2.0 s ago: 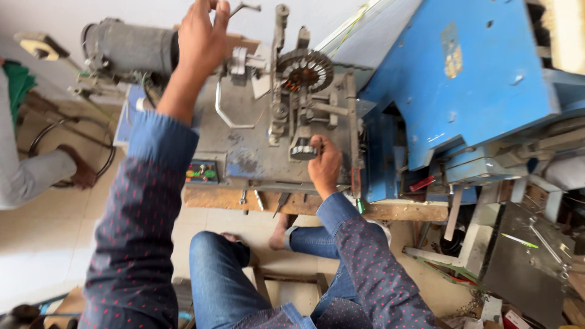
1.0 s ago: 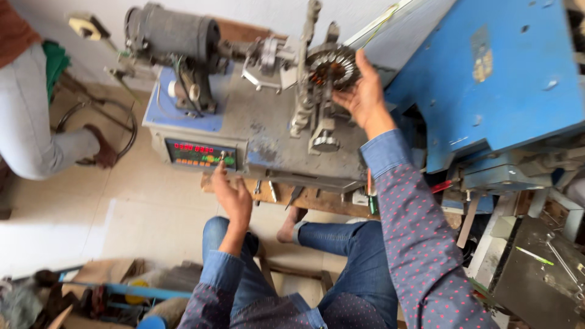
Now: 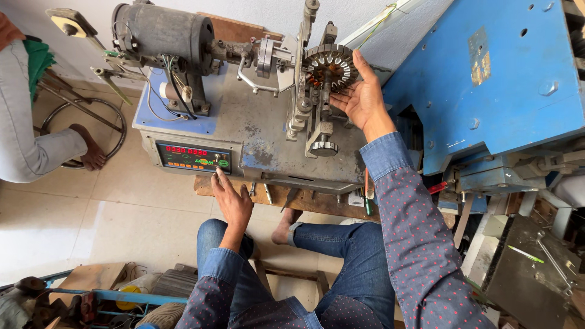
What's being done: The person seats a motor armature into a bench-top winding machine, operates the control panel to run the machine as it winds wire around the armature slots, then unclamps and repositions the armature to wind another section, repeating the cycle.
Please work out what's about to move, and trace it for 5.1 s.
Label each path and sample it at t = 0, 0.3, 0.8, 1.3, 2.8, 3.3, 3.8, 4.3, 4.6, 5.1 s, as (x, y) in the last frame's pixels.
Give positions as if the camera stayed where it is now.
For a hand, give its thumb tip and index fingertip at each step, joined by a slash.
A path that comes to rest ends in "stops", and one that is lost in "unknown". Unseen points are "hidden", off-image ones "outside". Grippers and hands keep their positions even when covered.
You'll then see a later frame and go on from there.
left hand: (244, 186)/(216, 168) (242, 183)/(228, 171) (286, 153)/(277, 163) stops

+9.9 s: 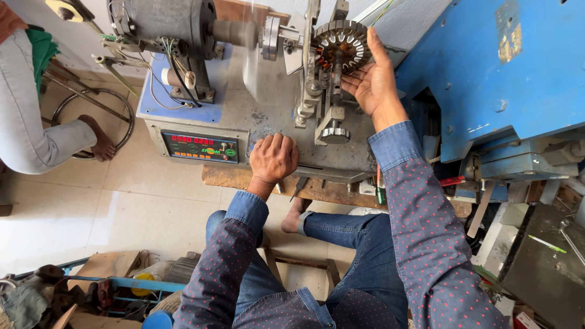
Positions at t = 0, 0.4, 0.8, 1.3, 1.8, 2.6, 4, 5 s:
left hand: (293, 142)/(287, 148) (293, 142)/(286, 149) (293, 141)/(287, 149) (293, 140)/(287, 150) (292, 141)/(286, 150) (292, 141)/(286, 150) (293, 140)/(286, 150) (270, 130)/(267, 141)
right hand: (375, 35)/(345, 52) (375, 34)/(344, 53) (375, 35)/(345, 53) (377, 36)/(345, 52) (374, 37)/(344, 55) (373, 36)/(345, 53) (377, 36)/(344, 54) (383, 63)/(354, 77)

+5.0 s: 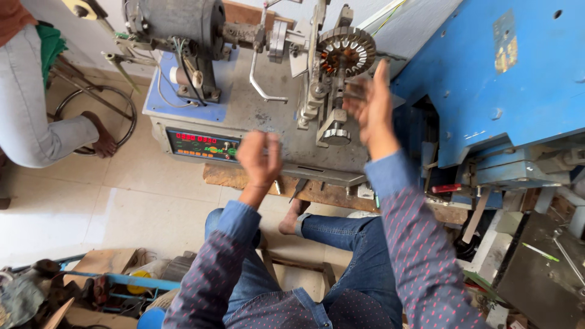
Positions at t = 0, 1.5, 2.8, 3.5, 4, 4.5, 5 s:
long metal lever handle: hidden hidden hidden hidden (404, 109) (388, 122) (389, 123)
left hand: (273, 131)/(269, 141) (295, 97)/(296, 86) (287, 87)/(290, 78) (318, 65)/(329, 7) (317, 80)/(341, 14) (320, 83)/(345, 18) (324, 85)/(355, 17)
right hand: (383, 70)/(355, 83) (352, 91)/(353, 77) (335, 97)/(329, 89) (336, 99)/(327, 86) (353, 114)/(342, 96) (373, 169)/(376, 171) (382, 171)/(385, 174)

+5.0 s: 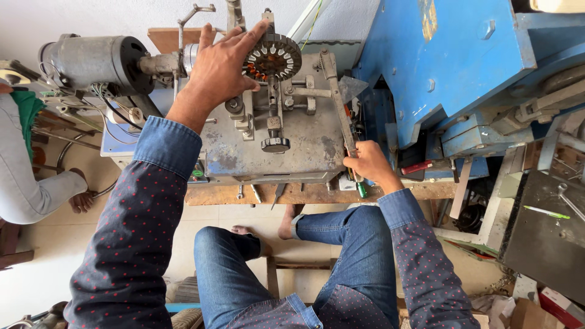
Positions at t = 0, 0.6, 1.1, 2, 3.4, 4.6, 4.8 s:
long metal lever handle: (341, 111) (343, 111) (343, 110) (340, 111) (309, 109) stops
left hand: (259, 90)/(263, 19) (258, 89)/(264, 23) (258, 88)/(260, 25) (257, 87)/(256, 21) (255, 84)/(250, 28) (255, 80)/(244, 26) (257, 82)/(240, 12)
right hand: (346, 160)/(351, 162) (349, 160)/(344, 147) (349, 160)/(345, 150) (341, 159)/(351, 162) (285, 36)/(270, 44) (281, 41)/(273, 44) (280, 38)/(269, 49)

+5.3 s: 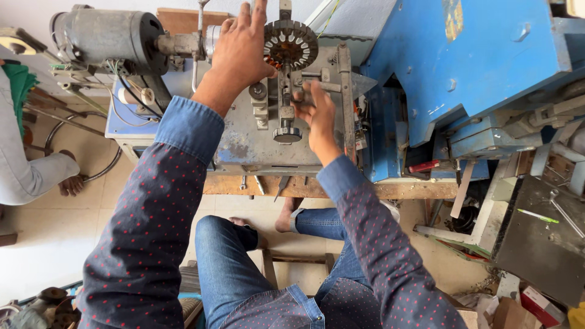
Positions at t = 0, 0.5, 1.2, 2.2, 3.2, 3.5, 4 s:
left hand: (272, 76)/outside (266, 69)/(251, 1) (175, 33)/(154, 12) (188, 72)/(187, 77) (212, 181)/(187, 165) (224, 184)/(197, 165) (224, 183)/(198, 165)
right hand: (314, 87)/(303, 89) (305, 112)/(301, 112) (305, 111)/(302, 113) (306, 111)/(302, 113) (320, 26)/(286, 49) stops

